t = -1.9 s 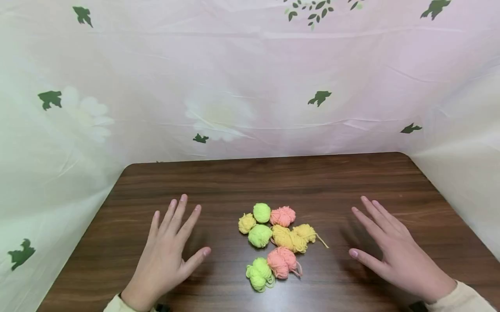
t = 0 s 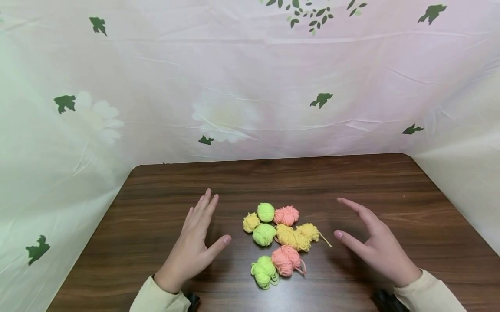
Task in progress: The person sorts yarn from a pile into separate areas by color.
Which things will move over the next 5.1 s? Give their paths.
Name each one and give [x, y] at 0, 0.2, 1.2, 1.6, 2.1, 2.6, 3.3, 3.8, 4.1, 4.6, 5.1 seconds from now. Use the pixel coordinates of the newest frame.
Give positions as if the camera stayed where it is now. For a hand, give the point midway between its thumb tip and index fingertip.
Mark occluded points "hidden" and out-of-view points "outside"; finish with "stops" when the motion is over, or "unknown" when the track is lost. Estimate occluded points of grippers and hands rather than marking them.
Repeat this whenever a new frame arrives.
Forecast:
left hand: [226, 218] [228, 218] [240, 222] [250, 226] [260, 228] [271, 231] [289, 245] [295, 252] [295, 255] [299, 263] [299, 265]
right hand: [342, 217] [337, 217] [324, 219] [320, 219] [313, 217] [306, 215] [299, 211] [292, 206] [288, 205] [287, 208] [286, 212]

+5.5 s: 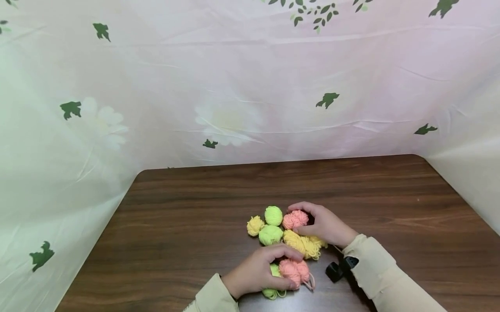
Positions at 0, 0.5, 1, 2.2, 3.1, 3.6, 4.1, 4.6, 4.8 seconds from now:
small pink yarn ball: [295, 220] [296, 221] [297, 220] [299, 219] [303, 218] stops
right hand: [295, 222] [295, 221] [296, 221] [299, 218] [302, 218] stops

